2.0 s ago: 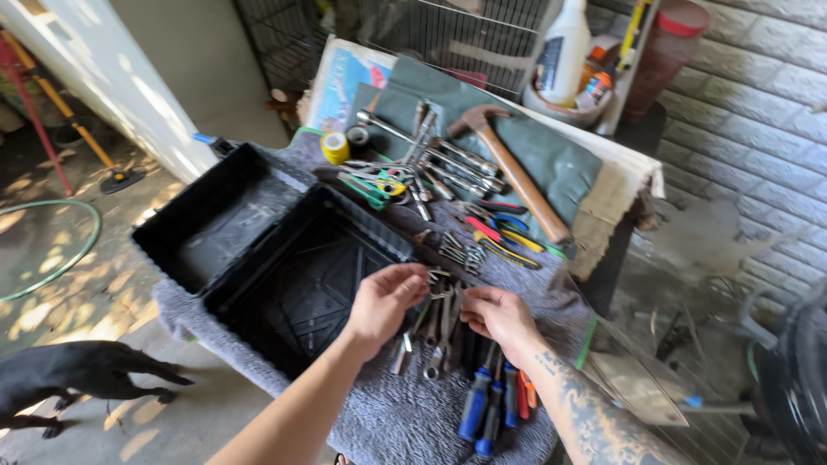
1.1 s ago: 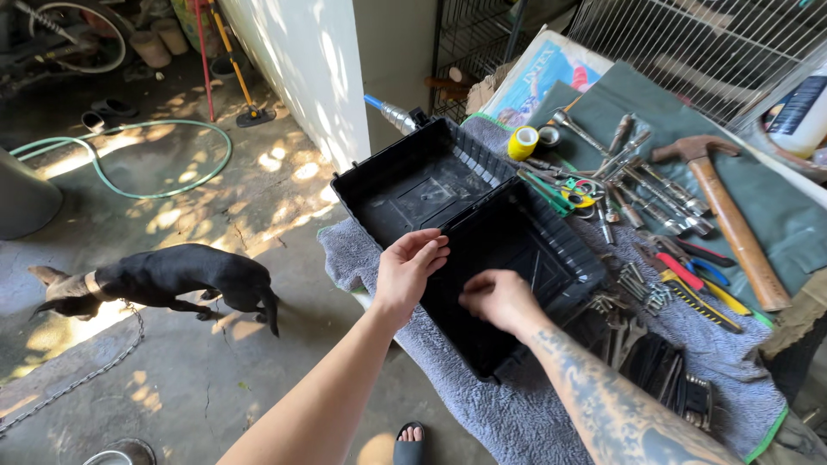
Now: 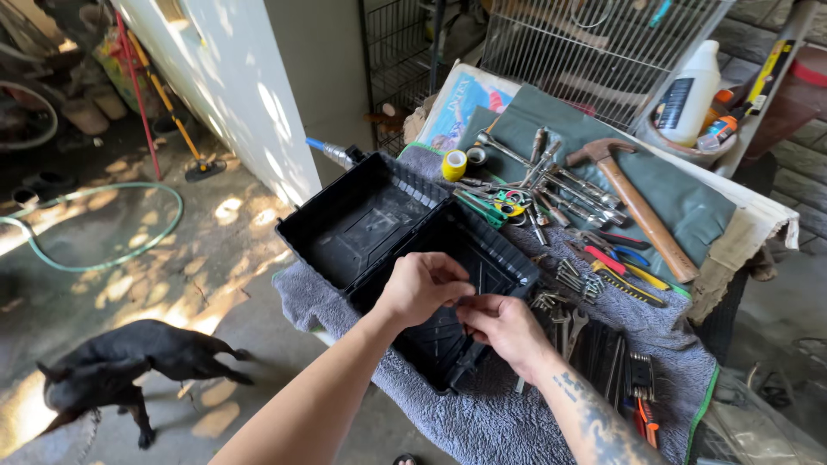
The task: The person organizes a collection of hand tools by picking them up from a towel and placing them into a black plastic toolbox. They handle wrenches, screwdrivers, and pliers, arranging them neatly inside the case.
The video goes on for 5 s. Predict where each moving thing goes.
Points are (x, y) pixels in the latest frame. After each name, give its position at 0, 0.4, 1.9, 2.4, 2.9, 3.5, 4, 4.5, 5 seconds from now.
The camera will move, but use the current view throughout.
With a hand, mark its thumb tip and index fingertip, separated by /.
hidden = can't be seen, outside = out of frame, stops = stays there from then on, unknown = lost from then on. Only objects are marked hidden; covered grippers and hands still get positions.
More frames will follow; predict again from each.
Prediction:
black hex key: (465, 307) (521, 265) (627, 330) (608, 348) hidden hidden hidden hidden hidden
black hex key: hidden hidden hidden hidden hidden hidden (407, 328) (414, 311) (443, 268)
left hand: (466, 287)/(462, 278) (515, 244)/(519, 246) (602, 283)/(596, 296) (588, 290)/(571, 297) (530, 261)/(516, 271) (426, 258)/(437, 258) (419, 250)/(427, 251) (419, 262)/(428, 260) (433, 258)/(456, 250)
right hand: (463, 310)/(456, 311) (528, 264)/(518, 261) (625, 328)/(618, 329) (593, 349)/(592, 350) (576, 292)/(575, 295) (394, 340)/(406, 332) (394, 343)/(401, 335) (416, 292)/(426, 288) (434, 276)/(449, 269)

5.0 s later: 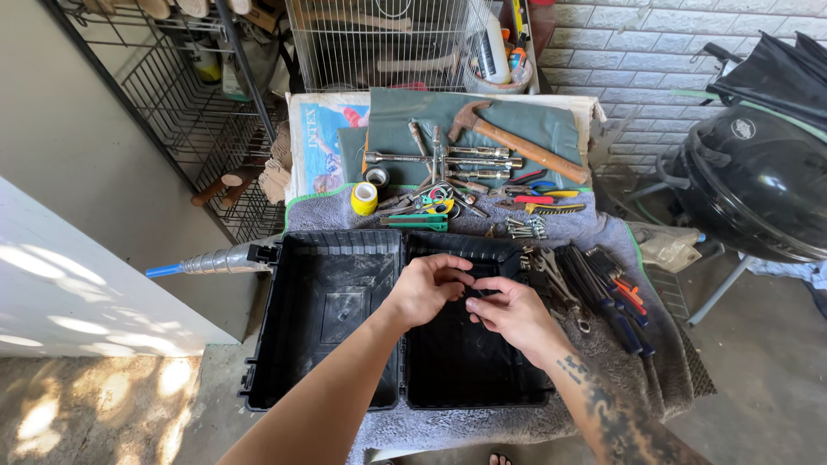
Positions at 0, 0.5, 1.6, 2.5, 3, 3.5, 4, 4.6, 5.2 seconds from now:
black hex key: (470, 292) (493, 277) (571, 241) (582, 261) hidden hidden hidden hidden hidden
black hex key: hidden hidden hidden hidden hidden hidden hidden (479, 338) (484, 296)
left hand: (456, 290)/(468, 269) (491, 252)/(495, 238) (556, 253)/(550, 250) (574, 261)/(570, 245) (475, 292)/(472, 282) (468, 317)/(469, 307) (466, 314)/(466, 308) (474, 314)/(472, 317) (467, 284)/(465, 277)
right hand: (472, 305)/(470, 289) (511, 339)/(499, 303) (588, 251)/(579, 252) (585, 254)/(582, 252) (523, 320)/(519, 313) (496, 333)/(499, 310) (479, 333)/(486, 313) (479, 333)/(479, 339) (514, 309)/(509, 303)

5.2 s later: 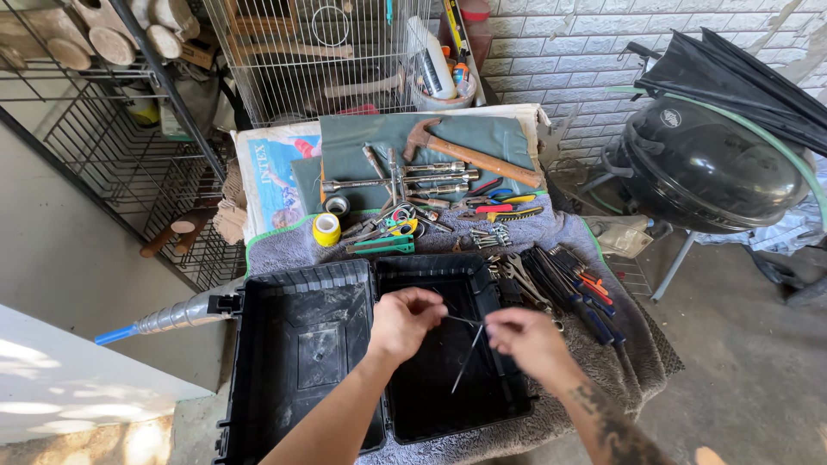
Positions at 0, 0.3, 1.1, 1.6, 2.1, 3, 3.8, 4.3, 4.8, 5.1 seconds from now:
black hex key: (461, 320) (492, 304) (588, 320) (580, 251) (568, 269) hidden hidden hidden hidden hidden
left hand: (443, 310)/(440, 303) (468, 324)/(463, 319) (571, 279)/(569, 283) (572, 244)/(567, 244) (555, 253)/(547, 249) (558, 264)/(546, 262) (500, 307)/(491, 300) (444, 335)/(442, 326) (457, 330)/(454, 322) (486, 323)/(480, 317)
right hand: (492, 328)/(487, 322) (482, 306)/(481, 300) (571, 294)/(559, 302) (586, 253)/(575, 255) (563, 257)/(557, 257) (546, 262)/(539, 263) (511, 256)/(505, 258) (490, 321)/(478, 317) (498, 320)/(484, 320) (497, 309)/(490, 309)

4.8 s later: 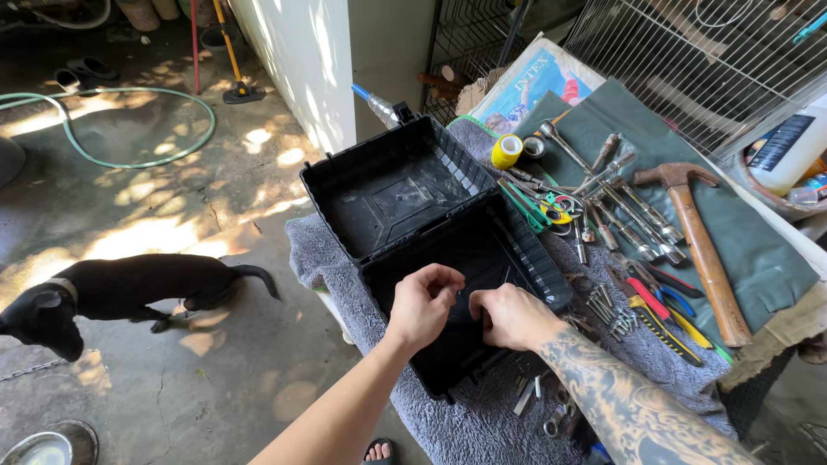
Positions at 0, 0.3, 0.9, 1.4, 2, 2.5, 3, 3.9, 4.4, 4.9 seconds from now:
black hex key: hidden (490, 309) (553, 234) (602, 269) (637, 362) (604, 397) (601, 385) hidden hidden hidden
left hand: (453, 288)/(459, 282) (475, 314)/(478, 307) (544, 250)/(538, 242) (594, 290)/(584, 282) (619, 391)/(596, 382) (595, 433)/(589, 427) (603, 427)/(590, 426) (466, 299)/(448, 301) (437, 316)/(459, 310) (439, 310)/(453, 306)
right hand: (489, 334)/(481, 319) (497, 321)/(493, 315) (563, 218)/(557, 224) (622, 256)/(620, 247) (673, 338)/(672, 330) (615, 368)/(613, 357) (612, 357)/(609, 345) (510, 297)/(510, 294) (471, 337)/(469, 327) (469, 337)/(475, 329)

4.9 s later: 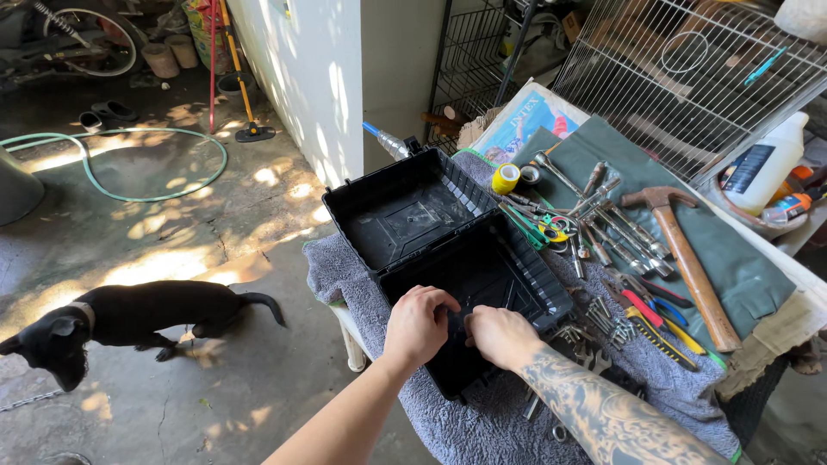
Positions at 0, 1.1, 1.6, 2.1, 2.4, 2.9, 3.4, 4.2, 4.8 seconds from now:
black hex key: hidden (480, 305) (489, 314) (524, 330) (600, 370) (604, 401) (601, 396) hidden hidden
left hand: (440, 312)/(453, 308) (474, 324)/(466, 324) (476, 343)/(477, 337) (511, 356)/(494, 357) (582, 400)/(569, 396) (598, 441)/(584, 440) (591, 434)/(573, 442) (470, 312)/(476, 306) (432, 319)/(446, 313)
right hand: (469, 342)/(474, 335) (494, 293)/(493, 293) (517, 291)/(510, 291) (554, 306)/(550, 306) (622, 350)/(619, 346) (619, 378)/(618, 369) (615, 372)/(612, 356) (527, 294)/(523, 295) (504, 335)/(509, 327)

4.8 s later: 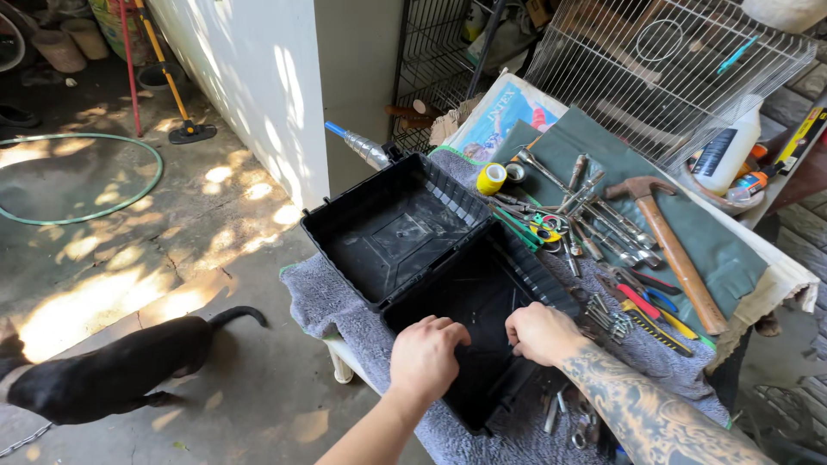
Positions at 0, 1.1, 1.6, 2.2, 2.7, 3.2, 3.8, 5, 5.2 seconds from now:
black hex key: hidden (497, 327) (538, 283) (545, 320) (628, 380) (629, 393) (629, 397) hidden hidden
left hand: (447, 351)/(461, 343) (493, 327)/(487, 336) (512, 308)/(504, 316) (533, 363)/(526, 357) (618, 384)/(608, 377) (633, 418)/(629, 413) (639, 393)/(627, 382) (510, 255)/(517, 248) (516, 278)/(522, 276)
right hand: (517, 352)/(521, 343) (502, 315)/(498, 329) (559, 270)/(549, 273) (557, 314)/(545, 314) (650, 361)/(647, 365) (622, 376)/(622, 376) (628, 375)/(626, 375) (557, 277)/(557, 267) (549, 283)/(553, 279)

